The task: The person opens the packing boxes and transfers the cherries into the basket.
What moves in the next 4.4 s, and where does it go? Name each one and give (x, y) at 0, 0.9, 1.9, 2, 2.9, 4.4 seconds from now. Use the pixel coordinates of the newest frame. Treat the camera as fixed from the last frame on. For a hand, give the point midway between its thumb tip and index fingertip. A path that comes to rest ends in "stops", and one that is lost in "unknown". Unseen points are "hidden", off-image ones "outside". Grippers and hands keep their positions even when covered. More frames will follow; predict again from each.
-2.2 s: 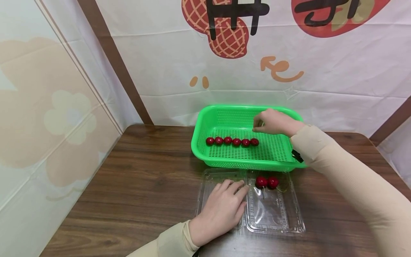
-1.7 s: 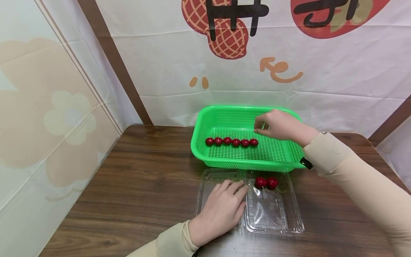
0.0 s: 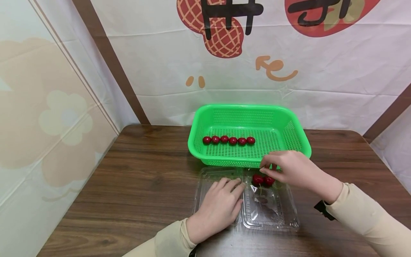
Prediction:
dark red cherry: (258, 181) (256, 180) (254, 186) (254, 191) (256, 192) (256, 187)
right hand: (253, 171) (251, 180) (245, 184) (246, 186) (245, 196) (245, 188)

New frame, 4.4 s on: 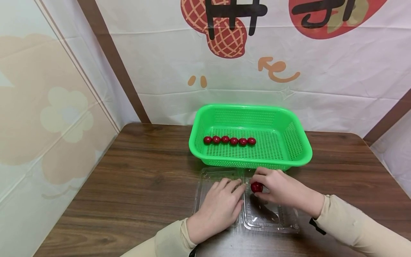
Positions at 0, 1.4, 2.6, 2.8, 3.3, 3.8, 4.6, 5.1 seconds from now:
dark red cherry: (257, 188) (259, 174) (263, 150) (263, 146) (263, 138) (262, 133) (259, 129) (257, 128)
right hand: (245, 188) (248, 175) (251, 152) (251, 149) (251, 141) (250, 136) (247, 131) (246, 131)

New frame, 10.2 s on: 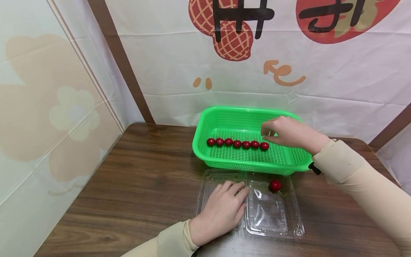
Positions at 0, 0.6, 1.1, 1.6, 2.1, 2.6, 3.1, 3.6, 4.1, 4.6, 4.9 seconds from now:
dark red cherry: (275, 186) (275, 186) (275, 186) (275, 186) (274, 187) (271, 188) (269, 188) stops

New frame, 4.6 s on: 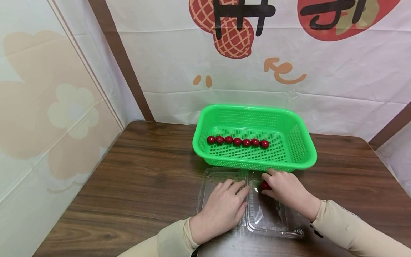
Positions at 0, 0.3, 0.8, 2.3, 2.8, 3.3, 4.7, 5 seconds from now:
dark red cherry: (265, 186) (266, 185) (267, 188) (272, 188) (273, 173) (271, 158) (269, 132) (269, 129)
right hand: (255, 187) (256, 188) (256, 189) (260, 189) (262, 175) (259, 160) (258, 135) (259, 132)

